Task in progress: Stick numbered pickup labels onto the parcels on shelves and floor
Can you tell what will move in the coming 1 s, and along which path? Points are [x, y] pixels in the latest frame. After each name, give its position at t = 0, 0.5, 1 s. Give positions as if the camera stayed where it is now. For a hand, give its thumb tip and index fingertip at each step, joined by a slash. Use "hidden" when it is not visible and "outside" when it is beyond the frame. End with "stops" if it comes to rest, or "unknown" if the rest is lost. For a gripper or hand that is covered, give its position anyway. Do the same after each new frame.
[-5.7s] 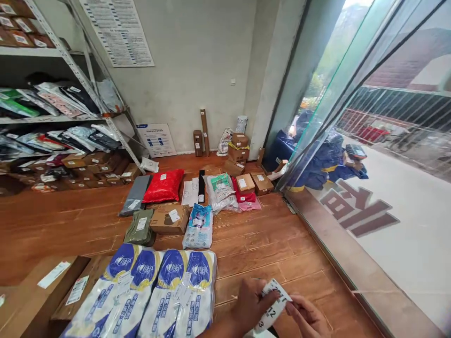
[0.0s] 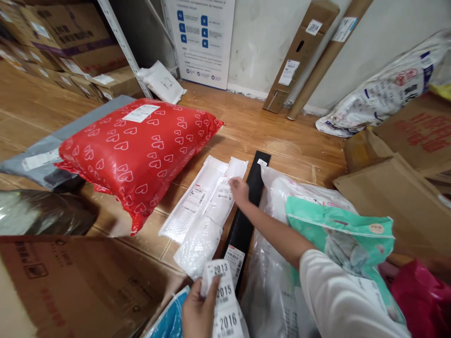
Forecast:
strip of numbered labels: [223, 299] [209, 306] [194, 314]
number sticker 2012: [231, 181] [235, 168] [230, 171]
number sticker 2013: [219, 269] [203, 279] [185, 289]
number sticker 2015: [223, 292] [209, 301] [193, 309]
number sticker 2016: [227, 323] [214, 328] [200, 333]
left hand: [220, 282]/[217, 282] [178, 271]/[179, 285] [182, 296]/[185, 294]
right hand: [229, 185]/[229, 185] [237, 173]/[240, 168] [199, 221]/[195, 221]

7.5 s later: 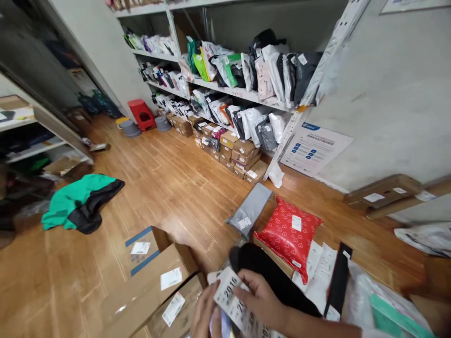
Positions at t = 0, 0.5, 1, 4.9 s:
strip of numbered labels: [236, 302] [210, 173] [240, 145] [216, 203]
number sticker 2016: [228, 287] [209, 170] [242, 143] [216, 208]
number sticker 2017: [240, 309] [240, 191] [240, 146] hidden
left hand: [213, 298]/[212, 276] [205, 170]/[204, 173] [239, 137]/[240, 141] unknown
right hand: [234, 290]/[235, 291] [209, 171]/[212, 167] [244, 143]/[244, 151] [213, 210]/[212, 210]

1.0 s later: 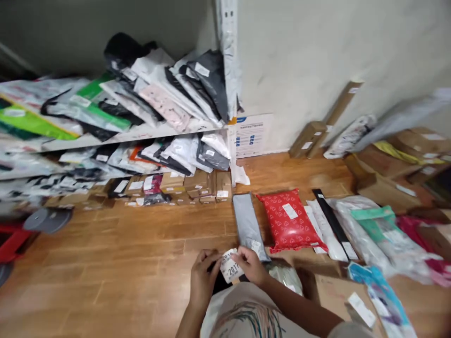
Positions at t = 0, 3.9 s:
strip of numbered labels: [231, 267] outside
number sticker 2016: [229, 256] outside
right hand: [232, 255]/[240, 262] outside

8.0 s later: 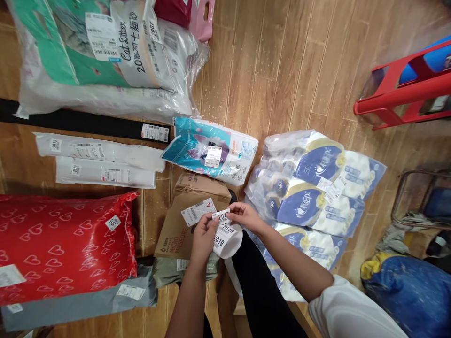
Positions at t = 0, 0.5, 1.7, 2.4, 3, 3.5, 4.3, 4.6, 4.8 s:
strip of numbered labels: [227, 237] [244, 265] [210, 270] [197, 285] [202, 270] [215, 290] [212, 305] [207, 306] [189, 337]
number sticker 2017: [222, 216] [250, 183] hidden hidden hidden hidden hidden hidden hidden
number sticker 2018: [225, 229] hidden [212, 265] [195, 271] [200, 257] [214, 204] [193, 184] hidden hidden
number sticker 2019: [220, 241] [248, 278] [212, 283] [199, 289] [203, 273] [215, 278] [210, 294] [205, 294] [187, 324]
right hand: [227, 216]/[226, 214] [252, 182]/[248, 182] [211, 272]/[210, 260] [196, 267]/[195, 265] [203, 253]/[203, 251] [213, 198]/[217, 201] [194, 190]/[188, 180] [169, 196]/[174, 191] [140, 291]/[147, 276]

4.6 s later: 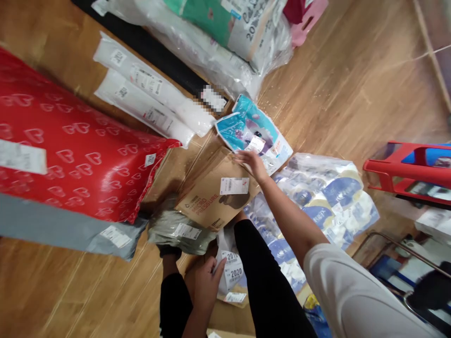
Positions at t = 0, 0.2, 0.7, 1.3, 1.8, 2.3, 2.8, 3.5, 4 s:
strip of numbered labels: [233, 268] [219, 287] hidden hidden outside outside outside outside hidden
number sticker 2019: [231, 257] [218, 275] outside hidden outside [210, 253] [210, 251] hidden hidden
left hand: [222, 264]/[214, 279] [206, 283]/[208, 281] unknown
right hand: [235, 156]/[231, 155] [214, 222]/[209, 215] unknown

